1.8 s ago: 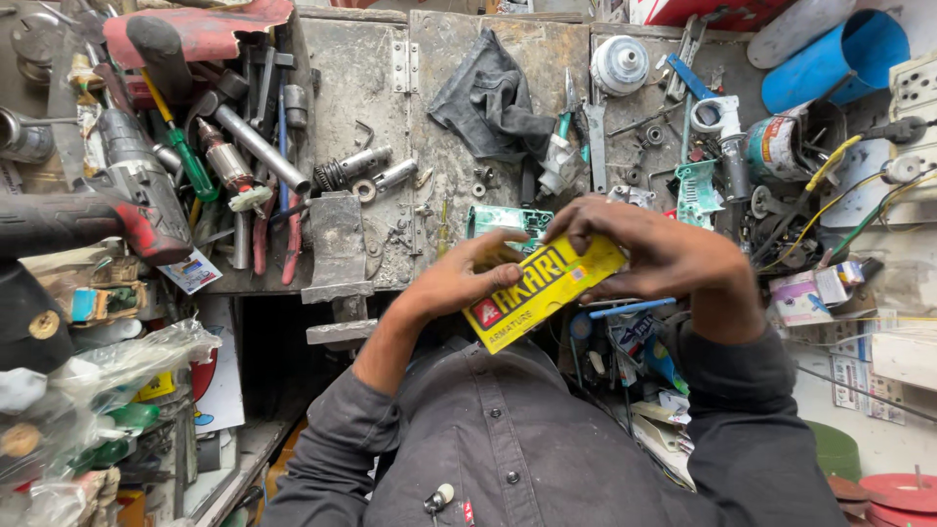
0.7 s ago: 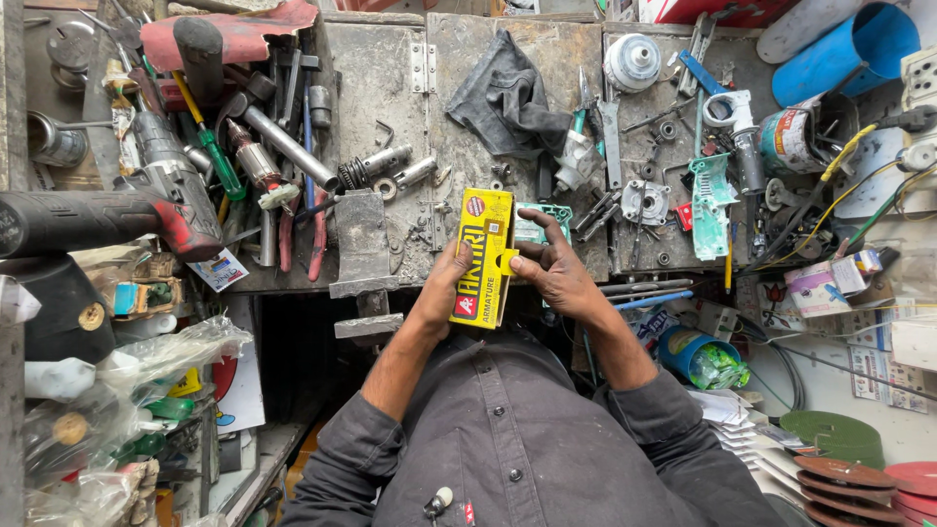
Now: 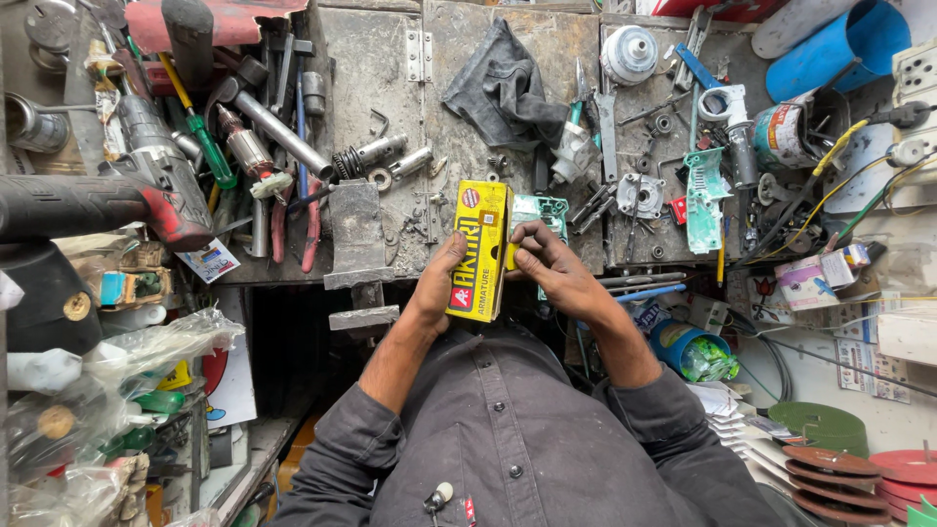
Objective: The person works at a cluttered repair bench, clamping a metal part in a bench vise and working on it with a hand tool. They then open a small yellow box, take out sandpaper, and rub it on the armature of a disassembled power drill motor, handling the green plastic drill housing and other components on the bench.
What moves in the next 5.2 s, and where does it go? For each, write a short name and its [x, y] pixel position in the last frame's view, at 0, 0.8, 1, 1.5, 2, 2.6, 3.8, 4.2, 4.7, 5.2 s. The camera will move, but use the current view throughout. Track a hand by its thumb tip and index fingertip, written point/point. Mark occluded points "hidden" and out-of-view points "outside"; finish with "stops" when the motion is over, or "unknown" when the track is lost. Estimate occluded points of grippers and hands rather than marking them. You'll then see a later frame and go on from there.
yellow armature box: [477, 250] [475, 258] [487, 258] [498, 239] [498, 241] [493, 258] [447, 296] hidden hidden hidden
brown paper wrapper: hidden hidden hidden [511, 212] [509, 212] [549, 232] [602, 212] [568, 239] [510, 270] [529, 262]
left hand: [461, 234]/[488, 234] [459, 249]/[469, 243] [483, 266]/[469, 236] [487, 247]/[490, 217] [475, 240]/[499, 216] [468, 253]/[464, 218] [436, 295]/[438, 297] [507, 300]/[506, 282] [514, 301]/[501, 265] [523, 303]/[511, 252]
right hand: [518, 253]/[513, 245] [505, 267]/[508, 254] [519, 263]/[512, 250] [513, 301]/[517, 256] [525, 268]/[520, 238] [522, 268]/[542, 226] [619, 209]/[621, 182] [572, 240]/[584, 210] [526, 260]/[536, 233] [604, 226]/[593, 236]

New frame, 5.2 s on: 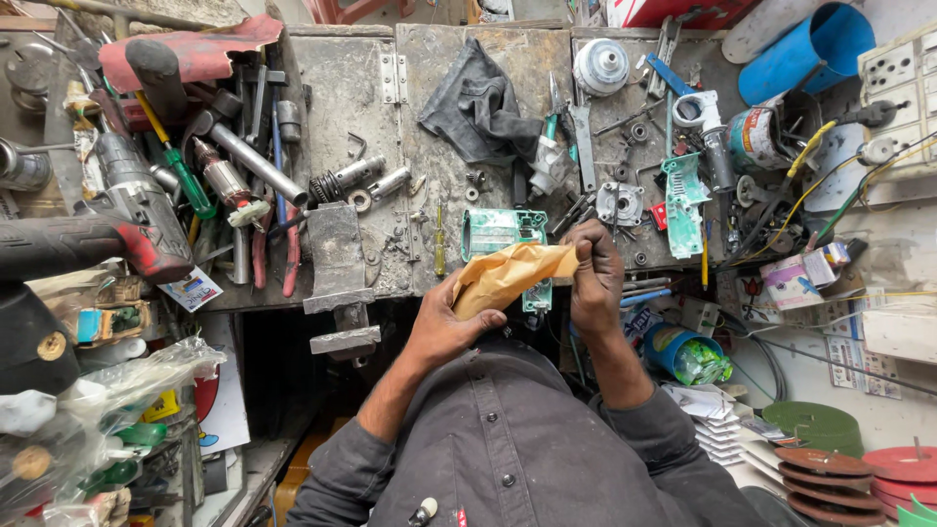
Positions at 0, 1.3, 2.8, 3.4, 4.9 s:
brown paper wrapper: [509, 275] [449, 256] hidden hidden hidden
new armature with white fan: hidden [525, 276] [499, 303] [456, 329] [481, 312]
small dark ball bearing: [640, 259] [640, 259] [640, 259] [640, 259] [587, 280]
left hand: [505, 317]/[493, 266] [363, 249]/[376, 218] [498, 332]/[490, 291] [484, 343]/[477, 334] [511, 325]/[501, 321]
right hand: [580, 236]/[571, 247] [519, 255]/[511, 246] [486, 331]/[483, 285] [493, 326]/[481, 296] [583, 284]/[586, 274]

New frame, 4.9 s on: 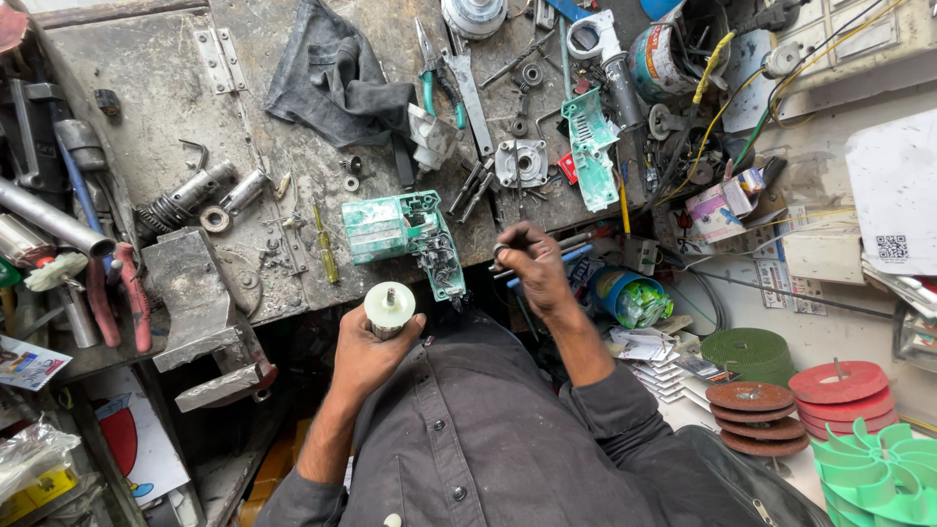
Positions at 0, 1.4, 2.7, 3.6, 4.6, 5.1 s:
new armature with white fan: [388, 310] [400, 317] [396, 338] [310, 354] [269, 362] [333, 347]
small dark ball bearing: [501, 252] [492, 249] [415, 330] hidden [295, 351] [319, 322]
left hand: [422, 319]/[413, 316] [427, 326]/[420, 310] [404, 349]/[385, 332] [303, 388]/[268, 364] [270, 373]/[262, 346] [336, 382]/[328, 329]
right hand: [501, 254]/[503, 243] [498, 262]/[497, 235] [444, 325]/[431, 302] [362, 308]/[349, 303] [342, 342]/[328, 315] [363, 315]/[351, 288]

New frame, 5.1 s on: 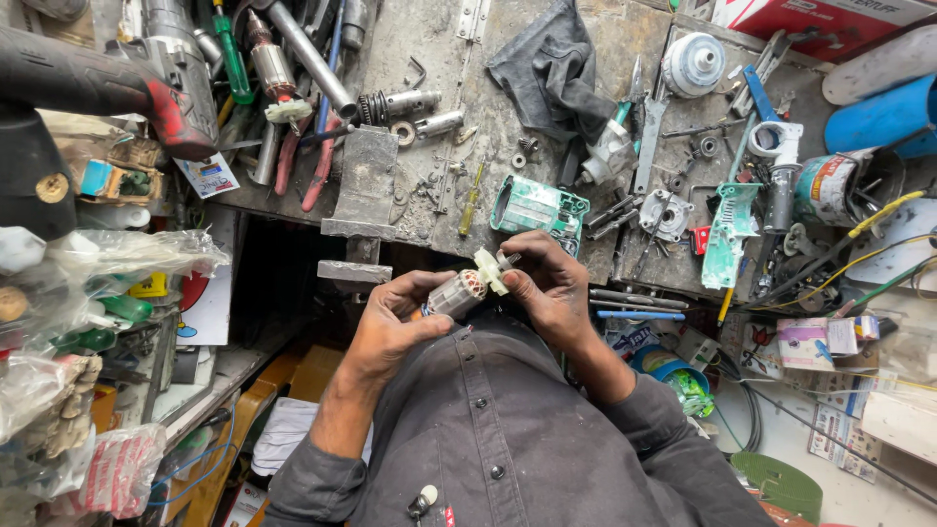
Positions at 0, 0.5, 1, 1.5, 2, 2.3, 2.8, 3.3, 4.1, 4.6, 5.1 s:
new armature with white fan: [460, 291] [445, 280] [427, 274] [439, 266] [445, 256] [443, 251] [443, 241] [465, 231] [481, 213] [484, 209] [487, 200]
small dark ball bearing: [504, 262] [445, 257] hidden hidden hidden hidden hidden hidden hidden hidden hidden
small silver ball bearing: [518, 160] [518, 160] [521, 191] [524, 224] [527, 260] [517, 266] [514, 267] [521, 256] hidden hidden [527, 250]
left hand: [449, 322]/[455, 275] [465, 306]/[466, 274] [439, 286]/[441, 257] [446, 273]/[452, 246] [449, 254]/[456, 231] [445, 248]/[455, 225] [446, 256]/[453, 220] [479, 237]/[477, 202] [494, 218]/[491, 176] [496, 217]/[490, 176] [503, 209]/[497, 182]
right hand: [502, 277]/[502, 250] [527, 208]/[527, 192] [528, 160]/[516, 157] [531, 213]/[525, 204] [531, 262]/[518, 231] [521, 278]/[516, 243] [519, 286]/[518, 249] [526, 264]/[525, 246] [537, 259]/[529, 236] [533, 259]/[532, 230] [519, 266]/[529, 239]

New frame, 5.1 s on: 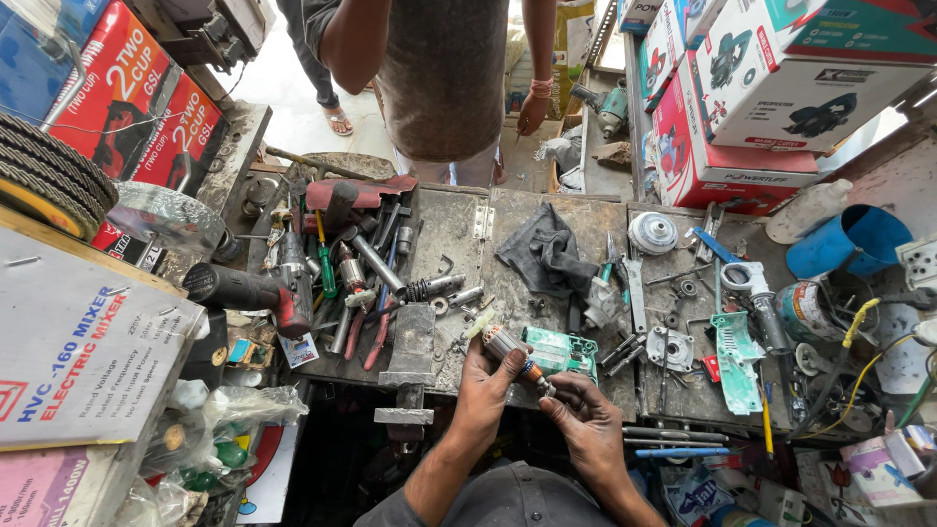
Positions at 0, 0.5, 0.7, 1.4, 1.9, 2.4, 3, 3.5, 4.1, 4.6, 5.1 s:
new armature with white fan: [507, 348] [516, 348] [519, 347] [531, 343] [525, 337] [536, 334] [533, 345] [532, 357] [523, 363] [511, 365] [500, 372]
small silver ball bearing: [549, 391] [557, 384] [560, 380] [562, 372] [548, 352] [556, 346] [565, 356] [549, 356] [537, 358] [528, 356] [516, 363]
left hand: [518, 352]/[512, 333] [526, 348]/[520, 324] [530, 347]/[525, 323] [534, 337]/[542, 342] [513, 321]/[532, 332] [505, 326]/[536, 333] [538, 363]/[518, 298] [538, 377]/[543, 346] [543, 375]/[533, 352] [535, 374]/[521, 355] [524, 385]/[511, 365]
right hand: [544, 405]/[549, 380] [553, 400]/[560, 380] [555, 398]/[564, 378] [556, 384]/[571, 362] [531, 367]/[552, 332] [535, 348]/[547, 323] [538, 364]/[549, 335] [527, 370]/[534, 342] [539, 366]/[546, 343] [526, 367]/[534, 343] [515, 290]/[515, 276]

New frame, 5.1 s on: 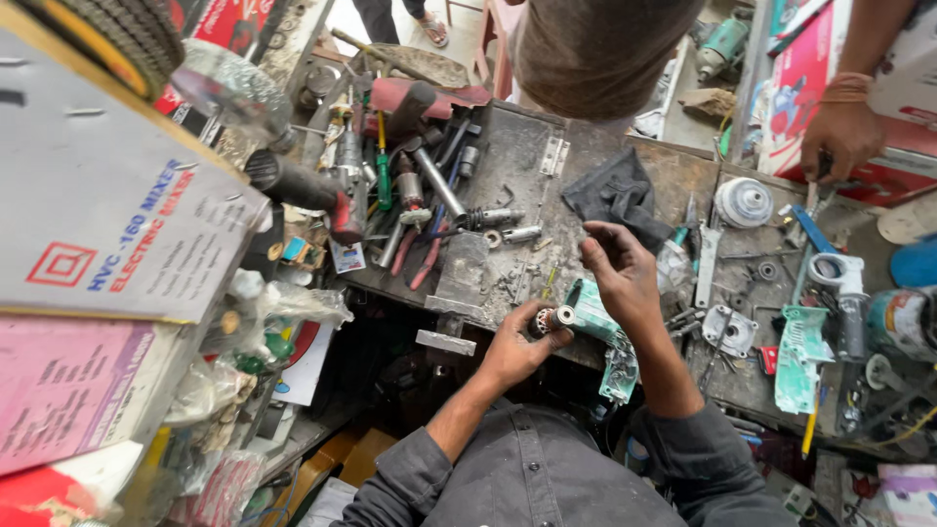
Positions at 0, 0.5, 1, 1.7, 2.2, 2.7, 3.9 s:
new armature with white fan: [546, 321] [524, 313] [530, 313] [565, 295] [574, 294] [572, 289] [567, 295]
small silver ball bearing: [565, 315] [539, 305] [546, 309] [580, 302] [590, 303] [589, 298] [583, 304]
steel claw hammer: [436, 180] [432, 167] [495, 159] [662, 331] [713, 364] [718, 384] [708, 370]
left hand: [570, 338]/[559, 316] [547, 327]/[539, 309] [556, 327]/[544, 310] [588, 300]/[575, 292] [593, 301]/[579, 291] [593, 297]/[580, 287] [581, 303]/[571, 291]
right hand: [584, 240]/[585, 224] [427, 183]/[444, 176] [494, 162]/[494, 172] [657, 364]/[648, 358] [697, 396]/[681, 387] [689, 401]/[679, 381] [688, 405]/[674, 400]

